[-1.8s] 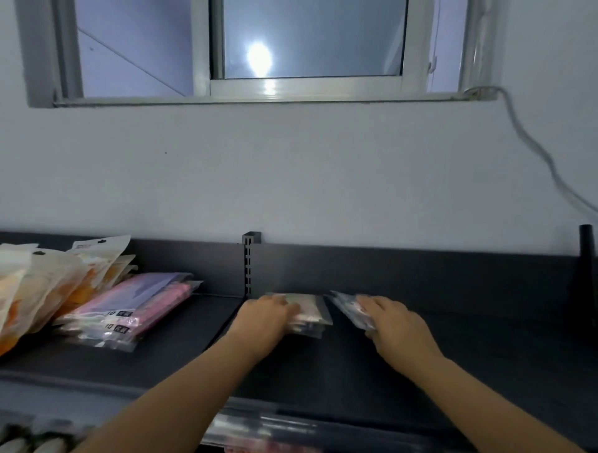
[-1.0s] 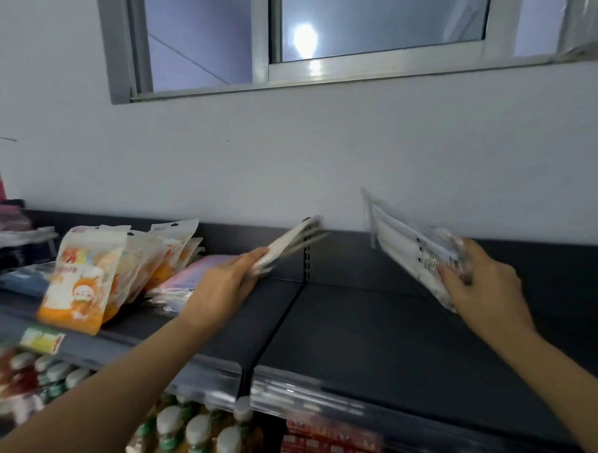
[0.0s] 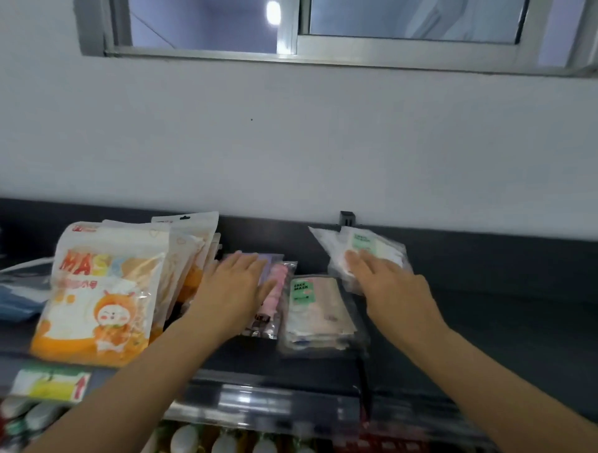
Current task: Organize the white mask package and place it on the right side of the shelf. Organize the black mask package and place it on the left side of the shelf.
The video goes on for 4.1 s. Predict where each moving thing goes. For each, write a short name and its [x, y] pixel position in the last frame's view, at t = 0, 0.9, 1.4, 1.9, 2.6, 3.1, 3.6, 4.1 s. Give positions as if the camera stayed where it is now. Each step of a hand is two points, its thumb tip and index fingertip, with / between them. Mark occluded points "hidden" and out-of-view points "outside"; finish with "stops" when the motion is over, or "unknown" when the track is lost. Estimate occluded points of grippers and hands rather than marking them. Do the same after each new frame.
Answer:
white pastel mask packs with green label: [366, 256] [313, 302] [318, 286] stops
stack of pink and purple mask packs: [254, 291] [243, 287] [240, 294] stops
left hand: [275, 277]/[271, 254] [255, 297]/[253, 284] [216, 358]/[210, 337] outside outside outside outside outside/[17, 256]
right hand: [376, 299]/[353, 257] [277, 323]/[289, 269] [318, 379]/[318, 309] outside/[179, 391] outside outside outside/[0, 229] [22, 263]/[82, 246]

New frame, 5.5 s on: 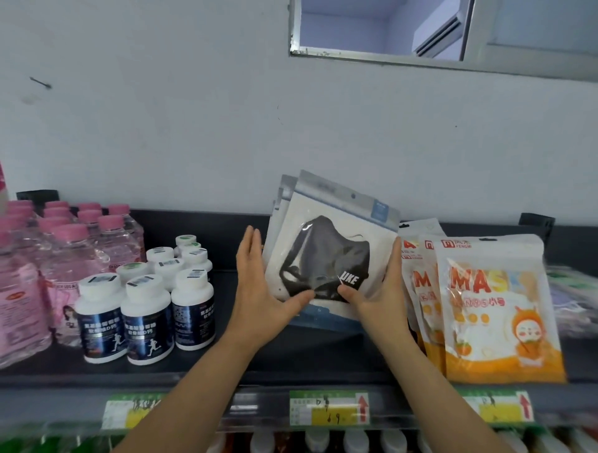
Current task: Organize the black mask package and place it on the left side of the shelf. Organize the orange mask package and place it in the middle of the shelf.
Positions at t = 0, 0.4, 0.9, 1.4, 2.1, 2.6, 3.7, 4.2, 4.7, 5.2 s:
stack of black mask packages: [330, 252] [318, 266] [315, 261] [310, 274] [309, 302] [306, 301] [303, 301] [302, 300] [289, 301] [289, 301]
left hand: [314, 291]/[257, 225] [298, 281]/[247, 230] [287, 265]/[250, 225] [296, 279]/[252, 231] [283, 277]/[263, 279] [277, 285]/[259, 288] [279, 342]/[269, 290] [277, 343]/[275, 286] [423, 303]/[372, 234] [513, 342]/[471, 266]
right hand: [337, 283]/[399, 235] [326, 295]/[387, 237] [330, 285]/[381, 237] [325, 301]/[363, 243] [318, 297]/[347, 261] [314, 310]/[336, 261] [346, 339]/[348, 273] [341, 340]/[345, 278] [459, 228]/[535, 149] [516, 319]/[556, 252]

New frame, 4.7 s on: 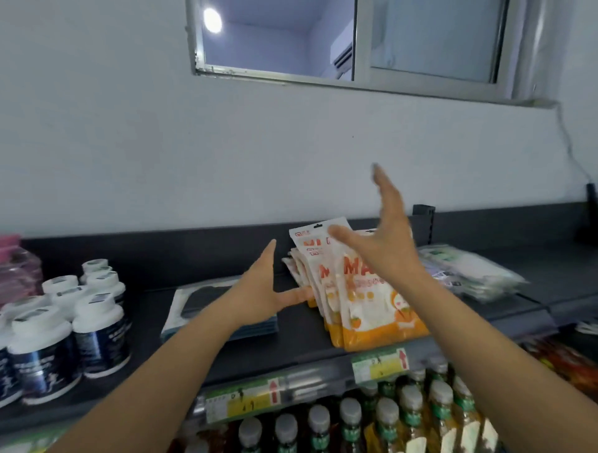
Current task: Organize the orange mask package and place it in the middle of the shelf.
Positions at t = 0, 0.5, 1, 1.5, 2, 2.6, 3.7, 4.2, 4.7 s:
bunch of orange mask packages: [369, 291] [383, 284] [372, 288] [359, 289] [356, 290] [367, 289] [350, 276] stops
left hand: [314, 291]/[275, 237] [388, 310]/[354, 255] [371, 310]/[336, 268] [364, 316]/[338, 280] [354, 315]/[295, 258] [356, 275]/[328, 254] [289, 200]/[281, 221] unknown
right hand: [328, 226]/[374, 161] [389, 292]/[417, 235] [386, 273]/[378, 258] [374, 275]/[358, 264] [373, 273]/[362, 262] [388, 240]/[353, 259] [373, 196]/[353, 196] unknown

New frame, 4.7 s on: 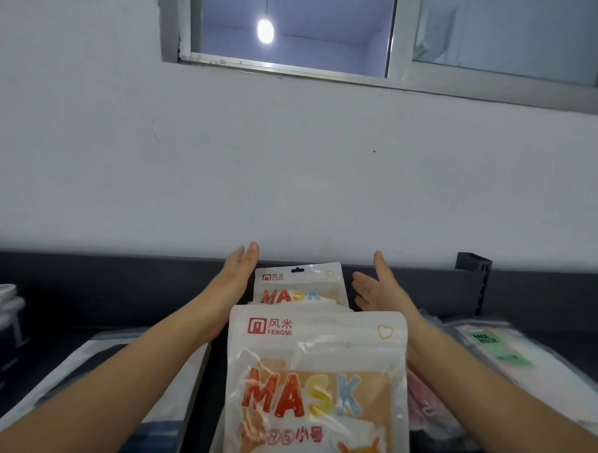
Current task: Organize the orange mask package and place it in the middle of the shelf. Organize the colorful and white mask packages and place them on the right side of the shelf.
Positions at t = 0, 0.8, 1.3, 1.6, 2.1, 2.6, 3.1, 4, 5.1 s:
bunch of orange mask packages: [316, 383] [275, 400] stops
stack of pink and purple mask packs: [432, 392] [432, 392] [449, 372] [446, 372] [430, 374] [428, 374] [431, 374] [438, 379] [438, 379]
left hand: [255, 238]/[247, 250] [588, 302]/[532, 241] outside/[476, 366] [498, 452]/[476, 372] [456, 437]/[460, 364] outside/[455, 358] [471, 443]/[452, 358] outside/[512, 363] outside/[511, 346]
right hand: [372, 243]/[352, 272] [507, 299]/[478, 291] outside/[481, 370] [506, 334]/[476, 301] [443, 292]/[431, 310] [444, 302]/[435, 321] [436, 315]/[424, 339] [571, 358]/[547, 370] [571, 356]/[546, 369]

